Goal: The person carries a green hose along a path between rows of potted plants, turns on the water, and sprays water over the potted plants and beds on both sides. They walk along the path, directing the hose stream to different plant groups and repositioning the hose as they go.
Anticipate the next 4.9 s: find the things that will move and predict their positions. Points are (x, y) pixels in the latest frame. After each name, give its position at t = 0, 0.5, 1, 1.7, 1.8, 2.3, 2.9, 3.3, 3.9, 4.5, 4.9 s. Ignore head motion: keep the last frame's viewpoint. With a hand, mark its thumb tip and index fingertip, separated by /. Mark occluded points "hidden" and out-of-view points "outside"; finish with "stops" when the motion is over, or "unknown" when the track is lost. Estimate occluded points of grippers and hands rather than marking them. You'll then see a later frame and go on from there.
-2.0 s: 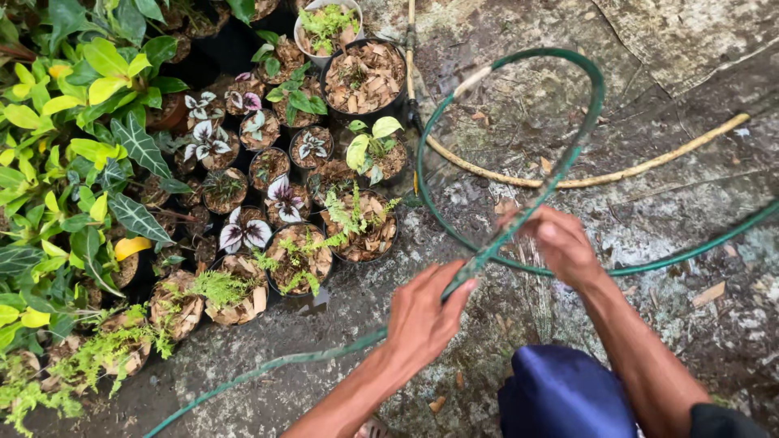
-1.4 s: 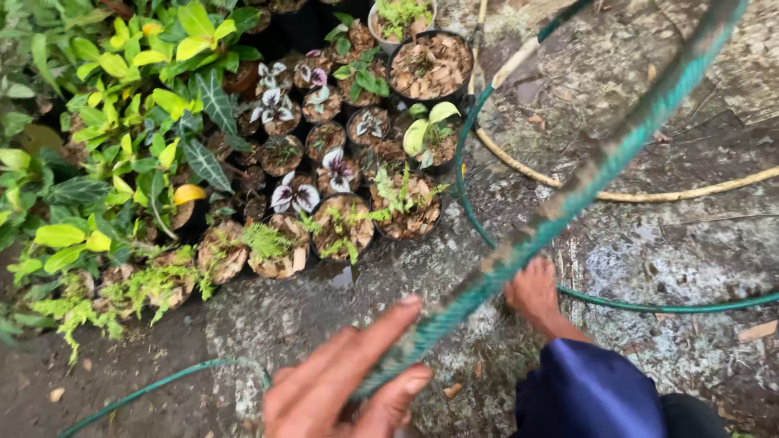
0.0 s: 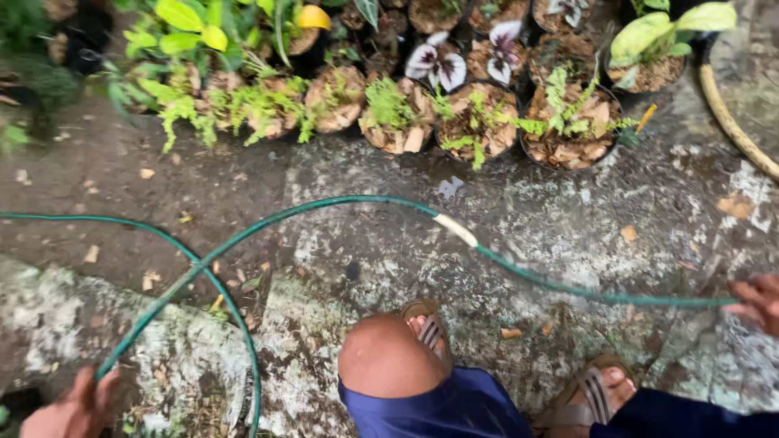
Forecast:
green garden hose: (359, 198) (401, 191) (406, 180) (581, 231) (589, 247) (530, 302) (471, 322) (338, 298) (413, 261) (410, 280) (453, 277)
left hand: (113, 384)/(99, 364) (229, 309)/(222, 280) (284, 235)/(278, 216) (453, 267)/(431, 263) (454, 280)/(434, 271) (374, 329)/(373, 321) (370, 341)/(357, 310) (439, 300)/(434, 293) (496, 277)/(487, 265) (497, 300)/(495, 286) (446, 299)/(436, 289)
right hand: (707, 318)/(703, 287) (660, 311)/(631, 294) (562, 340)/(550, 301) outside outside (703, 293)/(697, 259) (624, 286)/(632, 267) (563, 293)/(574, 277) (573, 290)/(581, 265) (562, 323)/(571, 316) (564, 312)/(570, 293)

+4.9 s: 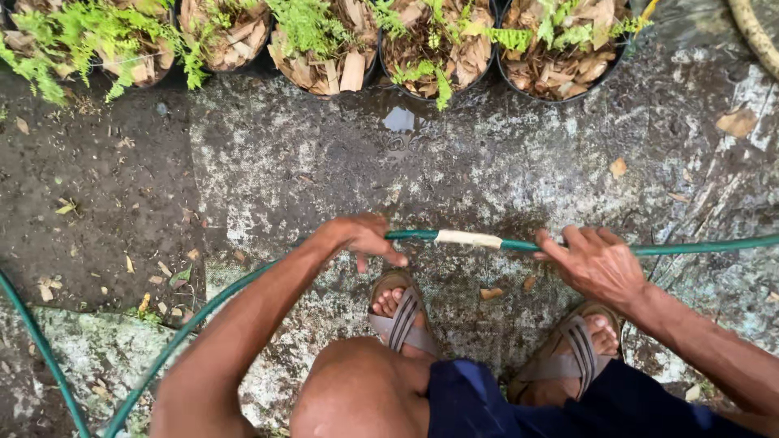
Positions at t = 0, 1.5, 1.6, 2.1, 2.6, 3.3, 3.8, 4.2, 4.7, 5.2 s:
green garden hose: (414, 235) (232, 297) (223, 317) outside outside outside outside outside outside outside
left hand: (408, 263)/(395, 249) outside outside outside outside outside outside outside outside outside
right hand: (543, 261)/(548, 238) (532, 194)/(524, 164) (522, 184)/(516, 155) (135, 291)/(104, 266) outside outside outside outside outside outside

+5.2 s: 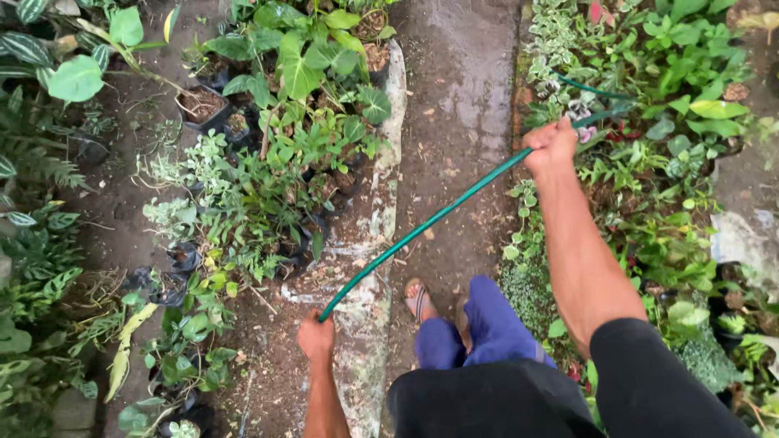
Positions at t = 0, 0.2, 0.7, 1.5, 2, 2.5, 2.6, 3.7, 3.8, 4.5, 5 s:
green garden hose: (420, 229) (419, 172) (506, 58) outside outside outside outside outside outside outside outside
left hand: (325, 309)/(321, 316) (392, 186)/(385, 195) (407, 139)/(399, 142) outside outside outside outside outside outside outside outside
right hand: (569, 110)/(557, 126) (481, 113)/(479, 132) outside outside outside outside outside outside outside outside outside

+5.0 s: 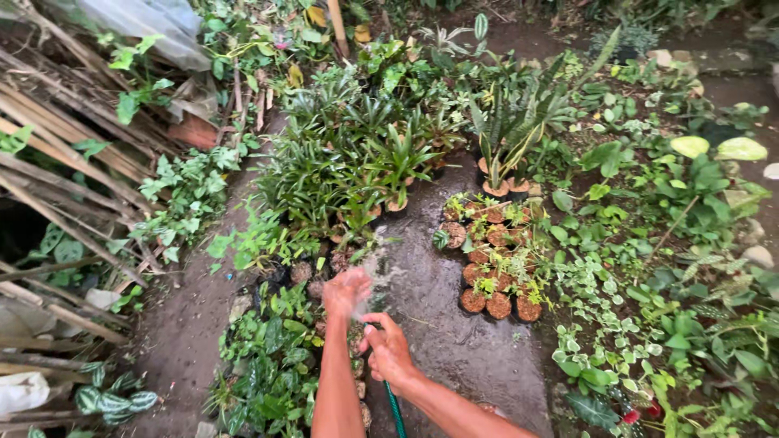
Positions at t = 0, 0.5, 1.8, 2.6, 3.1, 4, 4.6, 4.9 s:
green garden hose: (396, 411) (399, 345) (439, 429) outside (412, 367) (434, 418) (473, 431) (491, 407)
left hand: (361, 273)/(363, 270) (392, 350)/(391, 339) (327, 409)/(352, 396) (330, 302)/(334, 297) (417, 398)/(422, 396) outside outside/(464, 433) outside/(483, 415)
right hand: (369, 330)/(365, 321) (396, 273)/(397, 266) (414, 312)/(411, 305) (388, 341)/(384, 331) (392, 285)/(391, 279) (414, 327)/(411, 313) (467, 343)/(466, 339) (487, 332)/(486, 328)

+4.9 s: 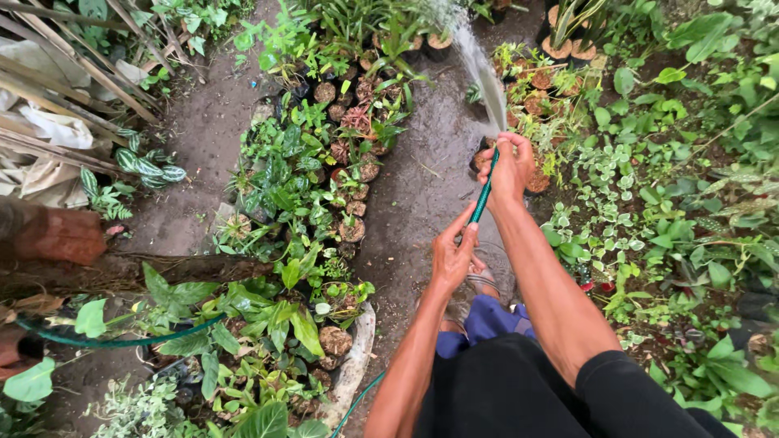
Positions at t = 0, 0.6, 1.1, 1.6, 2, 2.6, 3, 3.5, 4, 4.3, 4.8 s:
green garden hose: (482, 201) (505, 203) (562, 204) (560, 203) (534, 250) (555, 236) (562, 205) (545, 213) (514, 215) (512, 209) (522, 197)
left hand: (476, 227)/(473, 203) (498, 224)/(497, 211) (550, 223)/(552, 211) (544, 222)/(547, 215) (590, 157)/(591, 148) (577, 162)/(578, 172) (553, 220)/(554, 219) (545, 225)/(546, 215) (516, 226)/(514, 218) (514, 219)/(513, 212) (526, 204)/(522, 197)
right hand: (502, 139)/(502, 136) (532, 147)/(534, 144) (615, 150)/(618, 147) (613, 150)/(615, 147) (619, 175)/(619, 173) (618, 167)/(617, 166) (599, 160)/(600, 160) (576, 172)/(577, 171) (533, 174)/(534, 173) (528, 168)/(529, 168) (541, 155)/(542, 154)

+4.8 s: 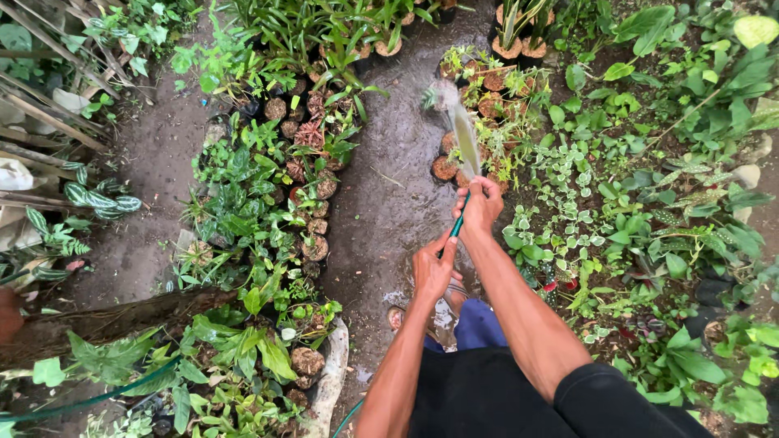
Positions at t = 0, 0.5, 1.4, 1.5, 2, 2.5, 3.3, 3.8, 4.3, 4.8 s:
green garden hose: (456, 227) (475, 245) (454, 320) (448, 312) (463, 257) (416, 219) (344, 170) (353, 138) (352, 135) (338, 133)
left hand: (454, 240)/(454, 230) (471, 259)/(472, 249) (448, 337)/(451, 324) (442, 329)/(444, 318) (453, 276)/(454, 265) (406, 246)/(407, 232) (336, 188)/(334, 165) (348, 156)/(345, 132) (345, 155)/(341, 130) (331, 152)/(328, 129)
right hand: (475, 181)/(476, 180) (506, 202)/(508, 199) (478, 279)/(481, 279) (469, 272)/(471, 270) (490, 216)/(493, 215) (432, 178)/(435, 172) (359, 107)/(365, 100) (372, 69)/(376, 61) (363, 68)/(367, 61) (347, 68)/(352, 60)

